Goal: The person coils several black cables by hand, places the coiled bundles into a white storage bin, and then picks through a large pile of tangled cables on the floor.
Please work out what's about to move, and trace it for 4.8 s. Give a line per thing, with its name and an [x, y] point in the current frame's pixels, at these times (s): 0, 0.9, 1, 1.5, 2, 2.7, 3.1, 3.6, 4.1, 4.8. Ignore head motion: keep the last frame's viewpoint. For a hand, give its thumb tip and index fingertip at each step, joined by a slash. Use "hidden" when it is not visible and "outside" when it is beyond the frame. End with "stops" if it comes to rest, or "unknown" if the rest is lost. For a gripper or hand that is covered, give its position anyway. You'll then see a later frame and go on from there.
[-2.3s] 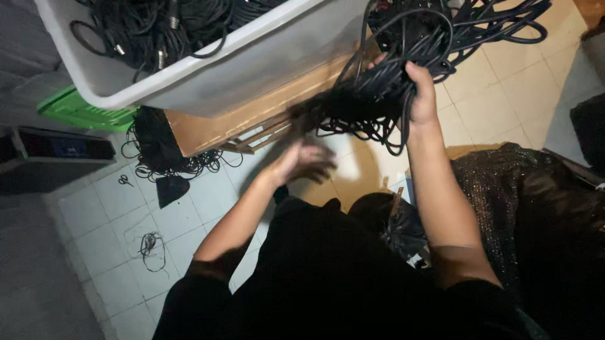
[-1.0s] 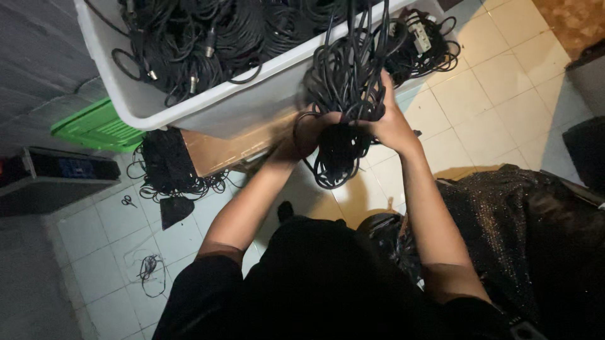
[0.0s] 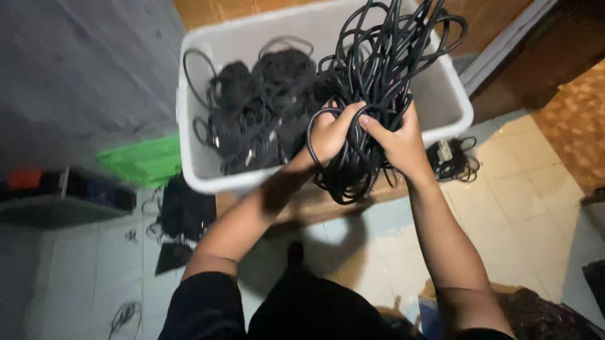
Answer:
loose bundle of black cables: [373, 99] [360, 87] [359, 87] [359, 87] [359, 87] [359, 87] hidden hidden hidden hidden
left hand: [359, 104]/[364, 108] [327, 81]/[325, 82] [331, 89]/[328, 87] [357, 131]/[356, 123] [389, 127]/[387, 120] [234, 251]/[231, 234] outside outside outside outside
right hand: [362, 119]/[378, 90] [358, 59]/[369, 50] [373, 77]/[372, 59] [414, 123]/[426, 109] [401, 101]/[402, 97] [277, 207]/[265, 215] [172, 330]/[164, 331] [107, 304]/[105, 308] [16, 284]/[18, 289] outside

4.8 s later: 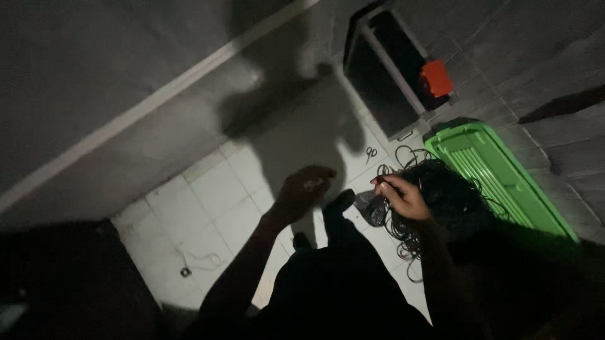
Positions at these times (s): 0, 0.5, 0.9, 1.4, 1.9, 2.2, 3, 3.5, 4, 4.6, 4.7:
coiled black cable with silver jack plugs: hidden hidden hidden hidden hidden hidden hidden [437, 186] [549, 198] outside outside
left hand: [330, 182]/[335, 172] [398, 91]/[402, 92] [483, 41]/[489, 47] [509, 124]/[514, 133] [502, 166]/[513, 167] [476, 171]/[482, 170] [432, 171]/[434, 170] [429, 162]/[427, 162] [547, 188]/[586, 191] outside outside
right hand: [382, 185]/[373, 181] [460, 105]/[448, 108] [535, 135]/[531, 134] [488, 225]/[490, 224] [478, 230]/[477, 229] [457, 205]/[457, 207] [420, 188]/[427, 198] [437, 183]/[428, 191] [520, 212]/[515, 215] [584, 272]/[575, 265] [548, 265]/[535, 254]

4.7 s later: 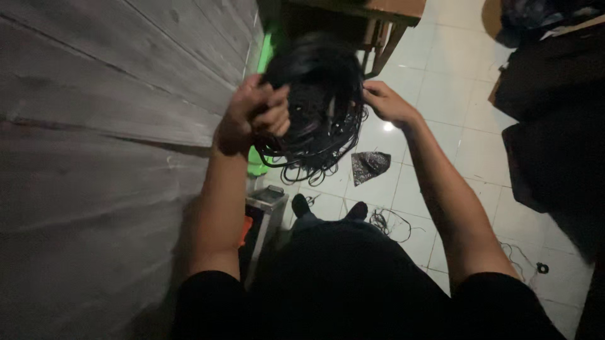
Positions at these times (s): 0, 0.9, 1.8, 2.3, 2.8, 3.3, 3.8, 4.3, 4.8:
coiled black cable with silver jack plugs: [310, 99] [391, 64] [476, 77] outside outside outside outside outside outside
left hand: [266, 87]/[267, 104] [407, 53]/[394, 42] [495, 89]/[502, 82] outside outside outside outside outside outside
right hand: [356, 91]/[347, 97] [431, 158]/[421, 139] [510, 70]/[502, 84] outside outside outside outside outside outside

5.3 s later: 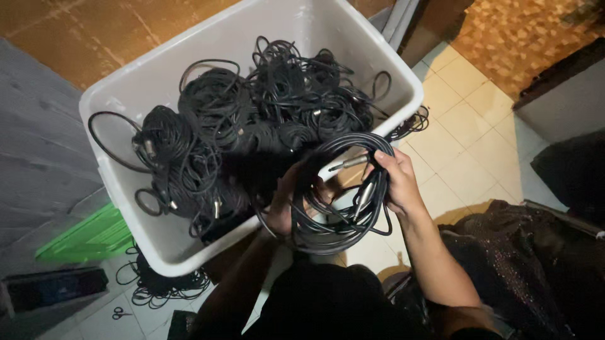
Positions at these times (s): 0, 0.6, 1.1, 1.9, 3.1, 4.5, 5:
coiled black cable with silver jack plugs: [340, 193] [328, 81] [337, 95] hidden hidden hidden hidden
left hand: [301, 182]/[308, 162] [298, 66]/[295, 50] [317, 169]/[308, 154] outside outside outside outside
right hand: [379, 152]/[367, 154] [345, 48]/[342, 45] [350, 115]/[343, 109] outside outside outside outside

